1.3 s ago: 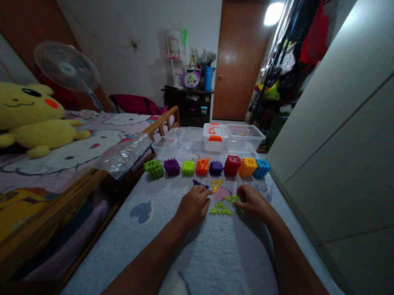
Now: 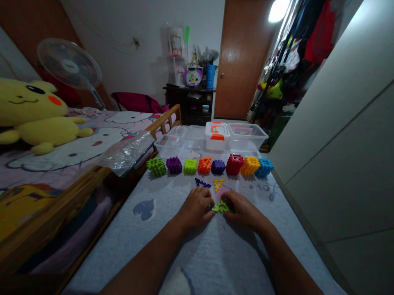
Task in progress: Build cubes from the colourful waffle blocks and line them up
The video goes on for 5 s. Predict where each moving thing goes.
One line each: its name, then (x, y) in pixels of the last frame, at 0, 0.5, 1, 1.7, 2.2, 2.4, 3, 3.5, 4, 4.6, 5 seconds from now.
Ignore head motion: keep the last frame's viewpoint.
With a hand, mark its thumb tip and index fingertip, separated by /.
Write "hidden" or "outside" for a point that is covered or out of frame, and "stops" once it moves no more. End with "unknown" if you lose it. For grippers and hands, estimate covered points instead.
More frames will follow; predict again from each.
yellow triangular waffle piece: (219, 184) (219, 184) (219, 184) (219, 184) (219, 184) (219, 184) (221, 192) (223, 195) (214, 197) (209, 201) (210, 201)
left hand: (214, 214)/(214, 209) (211, 207)/(211, 206) (186, 166)/(185, 167) (188, 165)/(185, 167) (195, 175)/(191, 174) (201, 197)/(198, 196) (199, 205)/(200, 204) (194, 201)/(200, 201) (201, 203)/(203, 201) (202, 204)/(203, 204) (204, 204)/(203, 205)
right hand: (229, 213)/(224, 206) (236, 192)/(233, 182) (235, 191)/(231, 184) (235, 192)/(230, 186) (234, 192)/(230, 188) (229, 193)/(224, 189) (228, 194)/(221, 185) (229, 197)/(224, 192) (218, 199)/(216, 192) (215, 211)/(211, 200) (218, 208)/(220, 210)

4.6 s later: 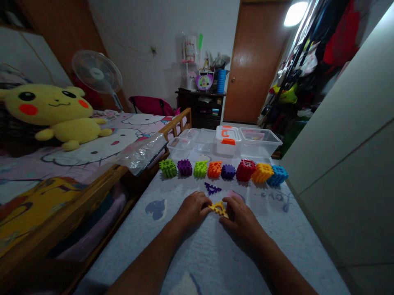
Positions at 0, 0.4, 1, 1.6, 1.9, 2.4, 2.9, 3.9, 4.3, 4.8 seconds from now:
yellow triangular waffle piece: (218, 209) (219, 209) (228, 204) (268, 165) (265, 167) hidden hidden hidden hidden hidden
yellow triangular waffle piece: (220, 206) (220, 206) (229, 201) (269, 162) (266, 165) hidden hidden hidden hidden hidden
dark purple triangular waffle piece: (212, 188) (212, 188) (212, 188) (212, 188) (212, 188) (212, 188) (213, 190) (227, 172) stops
left hand: (211, 209)/(213, 209) (214, 209)/(212, 210) (212, 206)/(214, 200) (210, 205)/(213, 201) (210, 206)/(214, 201) (207, 200)/(211, 198) (205, 198)/(208, 184) (207, 193)/(208, 191) stops
right hand: (225, 217)/(221, 206) (228, 214)/(230, 217) (237, 209)/(238, 211) (272, 170)/(274, 172) (269, 169)/(272, 174) (226, 202)/(222, 204) (221, 196)/(217, 196) (228, 173)/(229, 180) (226, 169)/(228, 179) (225, 171)/(226, 179)

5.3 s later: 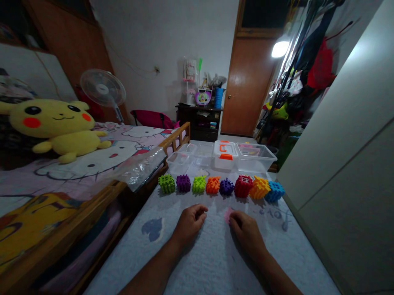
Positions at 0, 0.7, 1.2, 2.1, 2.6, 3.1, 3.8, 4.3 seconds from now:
small clear plastic container: (179, 161) (179, 159) (182, 151) (208, 216) (207, 215) (211, 219) stops
left hand: (206, 215)/(209, 213) (182, 166)/(183, 162) (186, 157)/(184, 158) (193, 232)/(199, 210) (198, 234)/(191, 200) (196, 244)/(198, 206) (168, 194)/(173, 171) (170, 194)/(176, 170)
right hand: (231, 218)/(228, 222) (230, 219)/(227, 223) (230, 218)/(226, 222) (229, 223)/(224, 213) (222, 231)/(220, 212) (222, 235)/(223, 208) stops

